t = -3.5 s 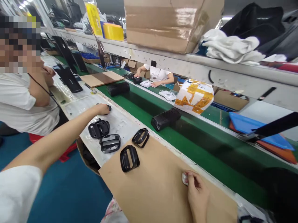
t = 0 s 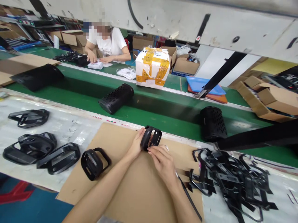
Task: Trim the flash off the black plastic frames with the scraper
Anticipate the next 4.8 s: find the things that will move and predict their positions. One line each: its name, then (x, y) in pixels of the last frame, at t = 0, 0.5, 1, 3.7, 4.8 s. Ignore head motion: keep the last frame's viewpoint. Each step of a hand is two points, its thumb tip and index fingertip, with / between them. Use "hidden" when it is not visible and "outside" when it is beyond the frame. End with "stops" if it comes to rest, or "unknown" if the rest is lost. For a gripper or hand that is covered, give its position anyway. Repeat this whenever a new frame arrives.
black plastic frame: (151, 138) (152, 140) (156, 145) (148, 143) (159, 147)
hammer with white-wrapped head and black handle: (179, 178) (179, 178) (179, 178) (179, 178) (175, 184)
bent black plastic scraper strip: (149, 149) (150, 150) hidden (192, 175) (191, 163)
left hand: (149, 131)/(147, 131) (149, 132)/(151, 137) (153, 134)/(153, 136) (142, 126)/(140, 137) (155, 140)/(149, 150)
right hand: (152, 154)/(147, 150) (152, 154)/(148, 150) (151, 158)/(168, 135) (187, 183)/(187, 185) (169, 177)/(170, 162)

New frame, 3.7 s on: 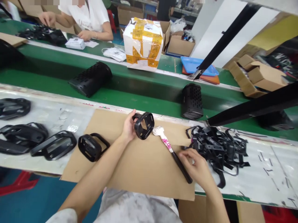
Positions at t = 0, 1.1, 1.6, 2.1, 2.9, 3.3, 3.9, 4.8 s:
black plastic frame: (144, 125) (154, 127) (153, 129) (154, 129) (142, 130) (143, 133) (158, 138) (152, 126)
hammer with white-wrapped head and black handle: (172, 152) (168, 155) (165, 155) (159, 156) (173, 156) (161, 150) (171, 137) (166, 149)
bent black plastic scraper strip: (184, 148) (183, 139) stops
left hand: (136, 108)/(135, 119) (150, 121)/(145, 130) (150, 121)/(147, 129) (151, 121)/(148, 130) (140, 113)/(133, 125) (146, 115)/(148, 126) (157, 131)/(151, 135) (149, 120)/(144, 129)
right hand: (180, 154)/(180, 156) (164, 151)/(165, 140) (165, 150)/(166, 142) (163, 152)/(165, 143) (168, 157)/(168, 157) (151, 152)/(153, 148) (165, 131)/(166, 138) (162, 145)/(159, 143)

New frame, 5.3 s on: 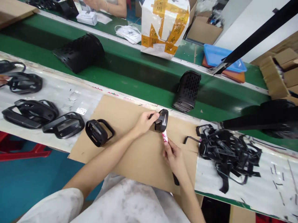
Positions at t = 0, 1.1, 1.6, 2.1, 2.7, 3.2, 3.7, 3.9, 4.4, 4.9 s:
black plastic frame: (161, 121) (144, 121) (130, 127) (140, 123) (172, 132) (177, 136) (182, 136) (181, 134) (182, 138) (163, 117)
hammer with white-wrapped head and black handle: (168, 147) (171, 148) (171, 148) (171, 138) (172, 149) stops
left hand: (159, 114)/(153, 121) (138, 103)/(136, 115) (136, 100)/(138, 117) (142, 105)/(140, 113) (164, 136)/(169, 119) (169, 121)/(166, 131) (169, 122)/(167, 135) (169, 122)/(164, 134) (170, 121)/(166, 135) (149, 113)/(145, 121)
right hand: (167, 143)/(163, 142) (169, 143)/(165, 140) (169, 142)/(165, 141) (171, 139)/(169, 131) (189, 117)/(175, 115) (184, 114)/(170, 124) (186, 113)/(173, 126) (184, 114)/(172, 126) (187, 118)/(174, 127) unknown

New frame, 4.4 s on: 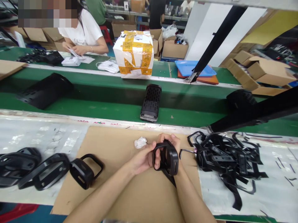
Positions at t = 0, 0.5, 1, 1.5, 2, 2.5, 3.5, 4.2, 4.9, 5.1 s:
black plastic frame: (167, 158) (140, 142) outside outside outside stops
black plastic frame: (85, 172) (85, 172) (85, 172) (85, 172) (85, 176) (116, 151) (142, 134) (149, 137) (140, 131) (139, 128)
bent black plastic scraper strip: (186, 151) (186, 151) (186, 151) (186, 151) (186, 151) (178, 151) (154, 146) (153, 144) (151, 143) (149, 140)
left hand: (154, 141)/(156, 155) (123, 145)/(124, 151) outside outside (81, 171)/(85, 163) (103, 140)/(124, 136) (140, 126)/(143, 127) (147, 134)/(145, 123) (137, 126)/(134, 117) (131, 121)/(132, 116)

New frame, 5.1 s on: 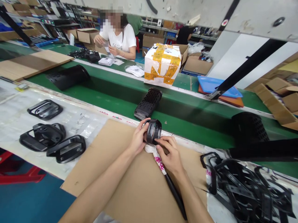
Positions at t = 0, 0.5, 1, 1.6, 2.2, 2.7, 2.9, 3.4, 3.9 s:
black plastic frame: (153, 132) (154, 134) (154, 134) (151, 133) (152, 135) (152, 135) (151, 137) (155, 141) (160, 144)
bent black plastic scraper strip: (161, 146) (162, 149) (161, 149) (158, 148) (156, 145) (155, 145) (160, 148) (168, 153) hidden
left hand: (149, 123)/(149, 119) (150, 123)/(151, 123) (151, 124)/(151, 123) (150, 125)/(150, 125) (152, 126)/(151, 124) (151, 126)/(151, 124) (150, 124)/(152, 125) (153, 135)/(154, 127) (161, 134)/(160, 131)
right hand: (160, 146)/(157, 140) (157, 147)/(155, 144) (157, 148)/(156, 147) (162, 150)/(161, 148) (156, 150)/(151, 145) (155, 150)/(150, 145) (153, 151)/(148, 147) (159, 150)/(167, 137) (156, 158)/(172, 131)

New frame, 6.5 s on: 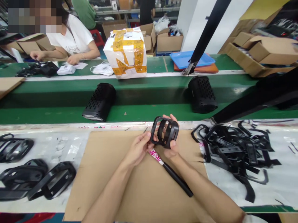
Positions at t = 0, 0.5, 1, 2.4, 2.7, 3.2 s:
black plastic frame: (165, 132) (165, 132) (161, 134) (122, 129) (127, 133) (142, 141)
hammer with white-wrapped head and black handle: (163, 164) (163, 164) (163, 164) (163, 164) (163, 164) (170, 176)
bent black plastic scraper strip: hidden hidden hidden (150, 138) (170, 138) (172, 143)
left hand: (151, 132)/(155, 141) (149, 134)/(153, 141) (147, 131)/(154, 137) (110, 122)/(110, 131) (120, 121)/(119, 132) (137, 127)/(135, 137)

